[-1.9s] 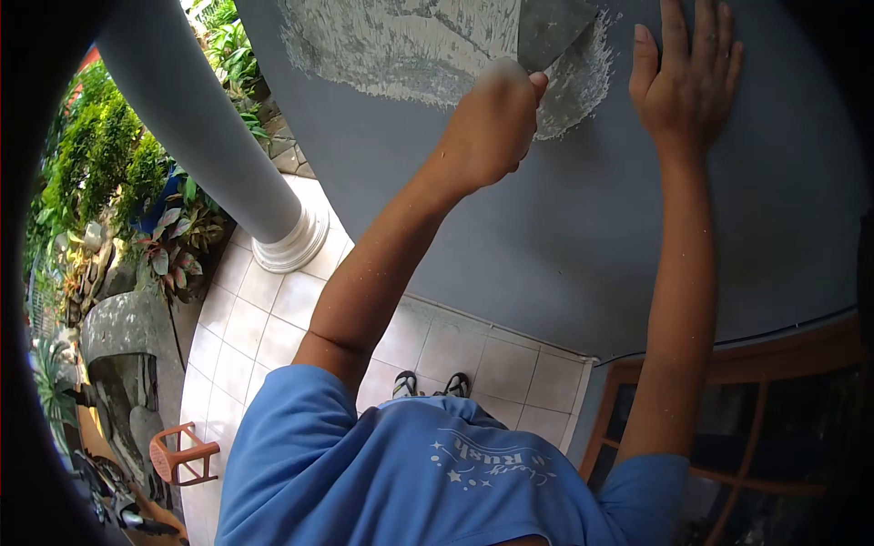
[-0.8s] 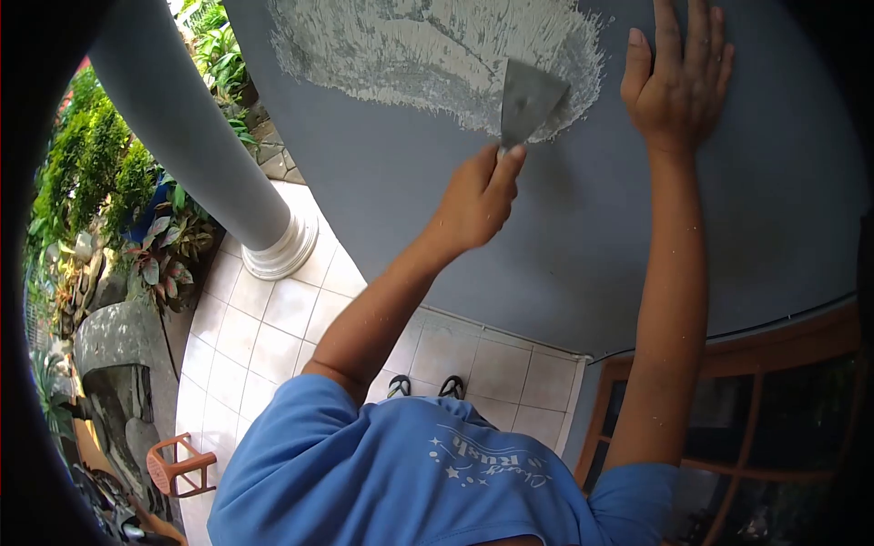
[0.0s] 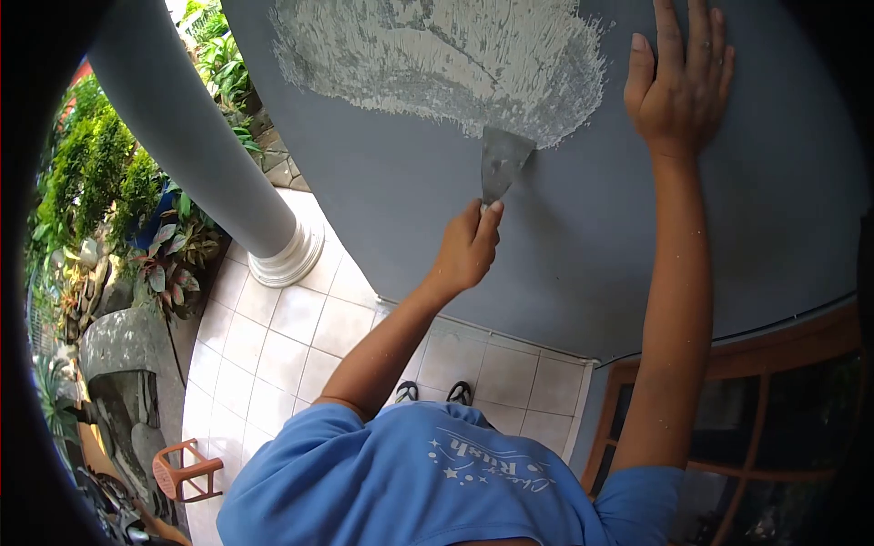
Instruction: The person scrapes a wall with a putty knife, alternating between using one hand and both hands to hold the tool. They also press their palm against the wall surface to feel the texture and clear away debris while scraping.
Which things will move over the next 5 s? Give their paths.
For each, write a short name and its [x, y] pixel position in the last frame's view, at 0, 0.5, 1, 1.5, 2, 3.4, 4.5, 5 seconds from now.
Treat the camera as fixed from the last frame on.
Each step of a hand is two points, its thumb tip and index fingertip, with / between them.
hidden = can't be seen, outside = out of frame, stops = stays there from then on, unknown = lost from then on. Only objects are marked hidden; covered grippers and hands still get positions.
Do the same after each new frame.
metal putty knife: [497, 177] [545, 160] [528, 138] [487, 184] [461, 168] [443, 103] [467, 93] [473, 77]
left hand: [505, 190]/[497, 219] [540, 185]/[528, 207] [520, 175]/[510, 197] [490, 205]/[487, 218] [475, 200]/[474, 205] [446, 147]/[443, 177] [466, 125]/[462, 158] [471, 102]/[461, 138]

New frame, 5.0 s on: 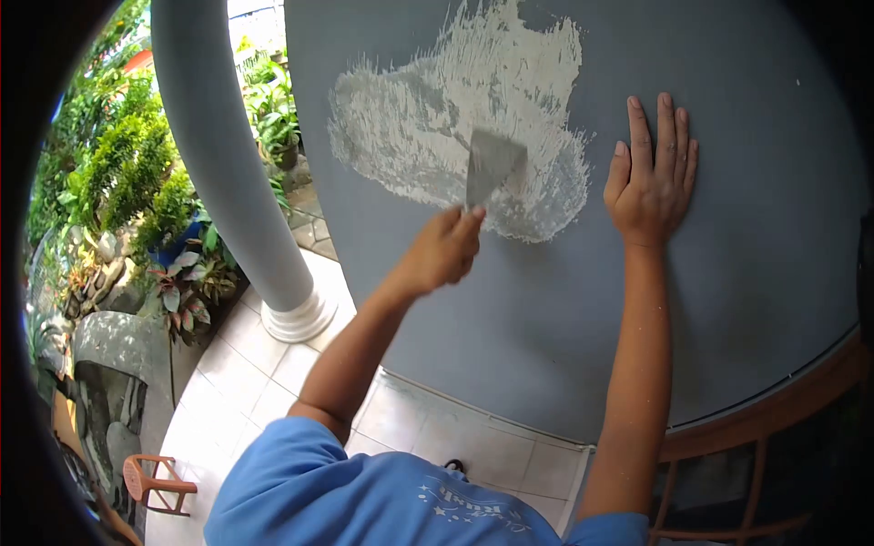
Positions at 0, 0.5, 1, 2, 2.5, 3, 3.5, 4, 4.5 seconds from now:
metal putty knife: [485, 182] [510, 205] [541, 152] [534, 193] [563, 162] [632, 224] [602, 200] [590, 212] [598, 168]
left hand: [482, 202]/[472, 231] [511, 216]/[501, 242] [534, 178]/[529, 208] [529, 217]/[515, 246] [585, 210]/[573, 215] [554, 80]/[548, 23] [538, 125]/[536, 67] [524, 115]/[536, 71] [520, 112]/[538, 73]
right hand: [626, 141]/[631, 100] [628, 146]/[634, 102] [633, 146]/[634, 102] [643, 151]/[635, 104] [587, 246]/[599, 201] [610, 270]/[606, 255] [580, 248]/[598, 233] [576, 242]/[590, 233] [578, 208]/[596, 196]

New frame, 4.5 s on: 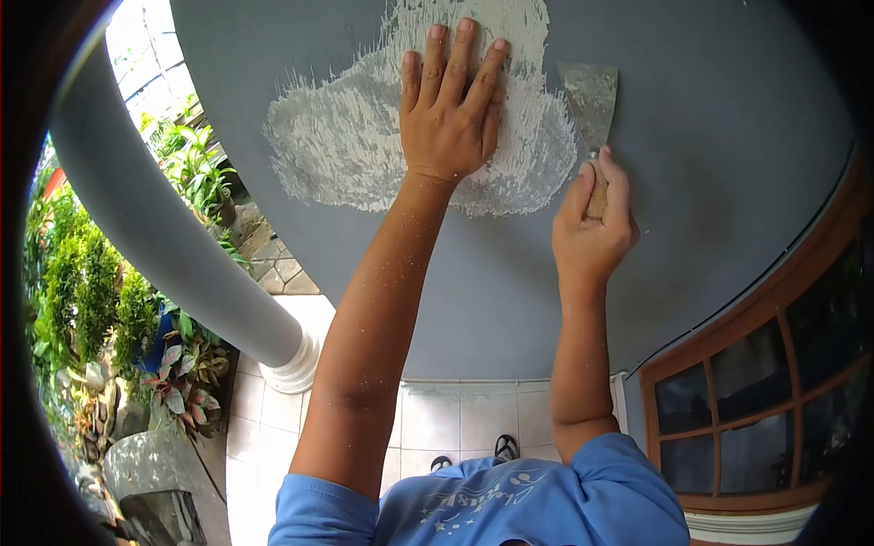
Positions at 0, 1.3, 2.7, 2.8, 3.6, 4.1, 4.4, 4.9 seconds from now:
metal putty knife: [594, 126] [556, 182] [569, 152] [568, 164] [570, 130] [564, 148] [572, 139] [570, 169]
right hand: [586, 170]/[600, 154] [556, 213]/[574, 236] [571, 189]/[587, 212] [572, 199]/[588, 225] [572, 165]/[590, 195] [575, 185]/[591, 218] [581, 176]/[592, 210] [577, 199]/[594, 223]

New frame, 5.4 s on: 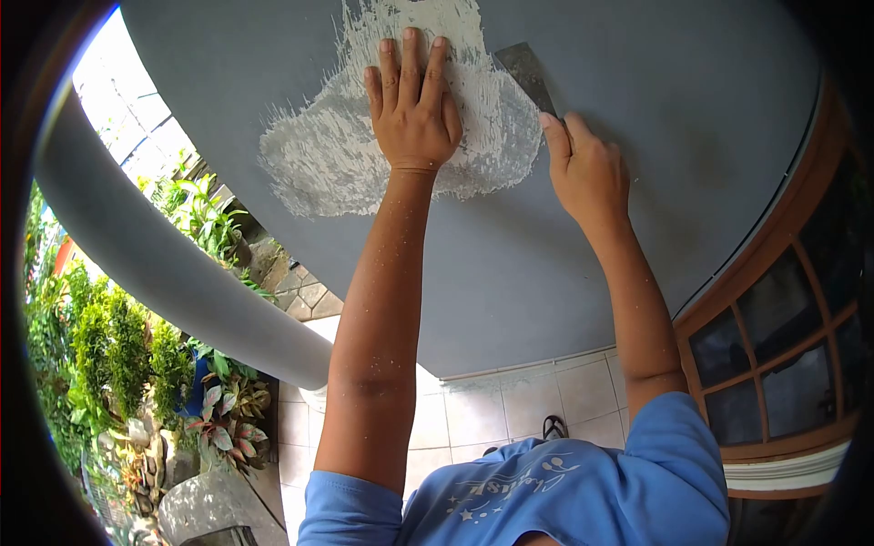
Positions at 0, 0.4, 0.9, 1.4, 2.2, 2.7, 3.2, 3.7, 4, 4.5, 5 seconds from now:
metal putty knife: [538, 91] [530, 117] [528, 109] [512, 115] [513, 105] [509, 128] [509, 129] [529, 128] [539, 137] [525, 184] [528, 200]
right hand: [543, 131]/[565, 152] [538, 151]/[557, 172] [535, 139]/[561, 161] [522, 147]/[551, 168] [523, 144]/[547, 161] [526, 151]/[546, 176] [517, 158]/[543, 176] [537, 154]/[557, 178] [548, 167]/[562, 192] [544, 225]/[525, 223] [538, 238]/[517, 242]

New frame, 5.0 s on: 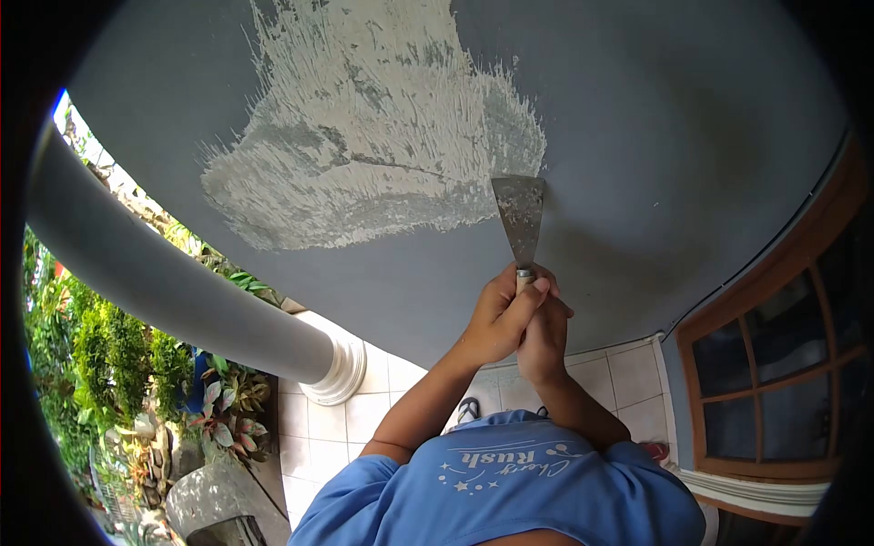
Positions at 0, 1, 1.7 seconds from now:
metal putty knife: [523, 239] [518, 233] [521, 259]
right hand: [531, 288]/[507, 289] [539, 280]/[517, 270] [537, 301]/[521, 293]

